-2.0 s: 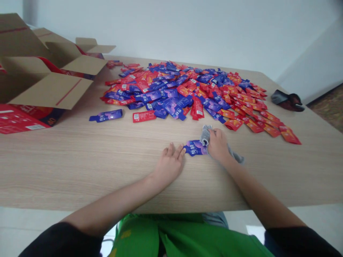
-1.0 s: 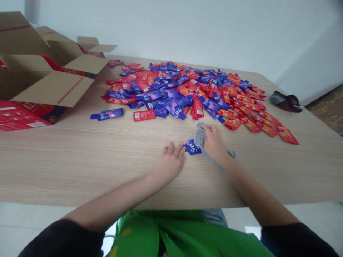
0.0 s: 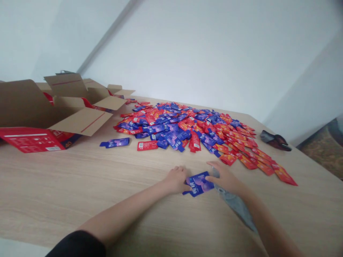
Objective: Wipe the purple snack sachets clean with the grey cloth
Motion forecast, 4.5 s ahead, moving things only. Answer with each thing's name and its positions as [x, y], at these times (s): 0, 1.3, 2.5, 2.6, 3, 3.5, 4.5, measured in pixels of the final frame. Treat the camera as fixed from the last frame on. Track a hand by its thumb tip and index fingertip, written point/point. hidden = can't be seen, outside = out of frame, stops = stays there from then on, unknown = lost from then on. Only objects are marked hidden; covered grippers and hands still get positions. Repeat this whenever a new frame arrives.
grey cloth: [234, 201] [234, 201] [234, 201] [234, 201] [234, 201] [257, 201] [209, 168]
purple snack sachet: [199, 184] [179, 116] hidden hidden hidden hidden hidden
purple snack sachet: [175, 141] [175, 141] [174, 147] [176, 146] [187, 166] [186, 180] [187, 182]
left hand: [191, 189]/[187, 180] [175, 115]/[173, 114] [174, 148]/[169, 150] [178, 151]/[172, 149] [178, 171]/[182, 167] [172, 186]/[178, 177] [173, 198]/[179, 184]
right hand: [208, 176]/[206, 165] [182, 117]/[184, 118] [175, 142]/[177, 145] [178, 143]/[179, 146] [198, 166]/[200, 175] [222, 179]/[216, 174] [198, 168]/[192, 159]

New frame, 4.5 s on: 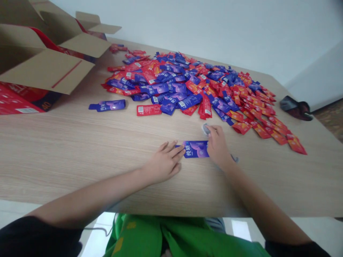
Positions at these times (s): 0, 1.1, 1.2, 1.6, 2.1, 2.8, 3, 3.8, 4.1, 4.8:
grey cloth: [210, 133] [210, 141] [216, 142] [226, 146] [227, 146] [206, 137] [214, 143] [220, 148] [203, 147] [222, 151]
purple snack sachet: [195, 149] [187, 150] [191, 149] [201, 150] [201, 150] [185, 149] [193, 150] [198, 150] [192, 149] [196, 148]
left hand: [180, 164]/[185, 151] [177, 162]/[185, 152] [177, 162]/[186, 152] [187, 165]/[195, 152] [194, 167]/[200, 153] [179, 165]/[187, 152] [183, 163]/[188, 150] stops
right hand: [209, 137]/[202, 126] [189, 140]/[183, 131] [197, 141]/[191, 131] [208, 141]/[200, 131] [211, 139]/[202, 130] [187, 142]/[185, 134] [201, 145]/[197, 137] [213, 141]/[209, 140] [198, 135]/[197, 131] [209, 137]/[205, 136]

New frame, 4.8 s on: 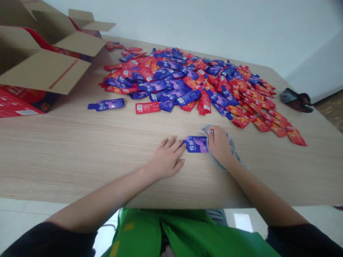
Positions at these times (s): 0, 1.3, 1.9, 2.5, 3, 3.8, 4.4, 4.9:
grey cloth: [221, 146] [200, 131] [198, 139] [200, 139] [218, 140] [220, 151] [232, 156] [204, 140]
purple snack sachet: [196, 144] [195, 148] [215, 148] [191, 145] [201, 146] [200, 144] [205, 149] [193, 153]
left hand: [183, 160]/[187, 146] [183, 159]/[188, 147] [185, 160]/[187, 147] [185, 160]/[187, 148] [185, 159]/[188, 147] [195, 146]/[191, 132] [195, 159]/[194, 151] [187, 160]/[192, 153]
right hand: [208, 132]/[204, 131] [198, 139]/[198, 130] [189, 141]/[189, 136] [196, 140]/[196, 138] [215, 136]/[214, 136] [216, 143]/[216, 147] [230, 141]/[230, 147] [193, 143]/[194, 140]

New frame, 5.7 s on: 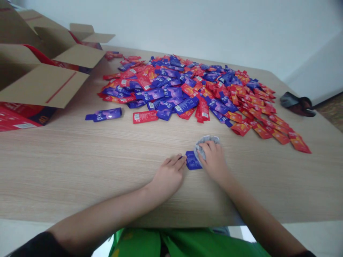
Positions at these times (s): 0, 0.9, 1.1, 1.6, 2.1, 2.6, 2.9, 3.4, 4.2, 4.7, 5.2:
grey cloth: [206, 146] [215, 156] [210, 170] [224, 166] [218, 145] [223, 161] [219, 163] stops
purple snack sachet: [193, 160] [198, 159] [190, 158] [189, 165] [198, 167] [195, 159] [192, 132] [188, 84] [174, 45] [175, 63] [175, 62]
left hand: [182, 172]/[186, 164] [183, 170]/[186, 162] [182, 161]/[181, 150] [190, 178]/[186, 157] [196, 182]/[195, 164] [190, 171]/[192, 156] [199, 141]/[192, 137] [193, 93]/[189, 91] unknown
right hand: [198, 153]/[198, 147] [214, 149]/[213, 144] [203, 160]/[201, 157] [217, 148]/[216, 148] [209, 150]/[208, 144] [221, 158]/[225, 145] [206, 144]/[204, 131] [189, 89]/[192, 90] [174, 45]/[174, 49] [192, 61]/[195, 60] [205, 74]/[207, 75]

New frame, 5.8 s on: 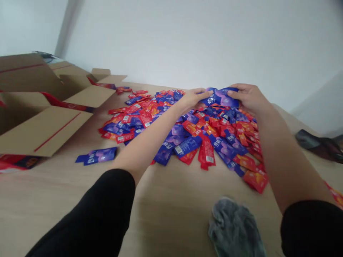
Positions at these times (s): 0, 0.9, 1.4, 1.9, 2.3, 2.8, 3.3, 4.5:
grey cloth: [235, 228] [235, 228] [255, 244] [197, 205] [223, 211] [237, 216] [219, 210] [200, 215]
purple snack sachet: [221, 98] [192, 190] [194, 223] [200, 231] [205, 237] [207, 246] [198, 245] hidden
left hand: [215, 92]/[210, 98] [182, 194]/[184, 193] [174, 248]/[177, 220] outside/[178, 228] outside/[190, 242] outside/[193, 248] outside/[194, 247] outside/[190, 251]
right hand: [226, 93]/[223, 90] [223, 187]/[219, 178] [239, 254]/[229, 229] [176, 223]/[174, 201] [227, 215]/[214, 194] [228, 226]/[219, 205] [206, 227]/[197, 205] [192, 231]/[184, 214]

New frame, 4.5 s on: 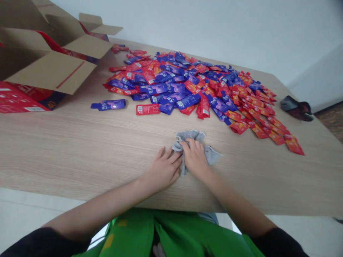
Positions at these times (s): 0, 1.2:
grey cloth: [193, 146] [203, 147]
right hand: [187, 149]/[181, 142] [203, 147]/[197, 139]

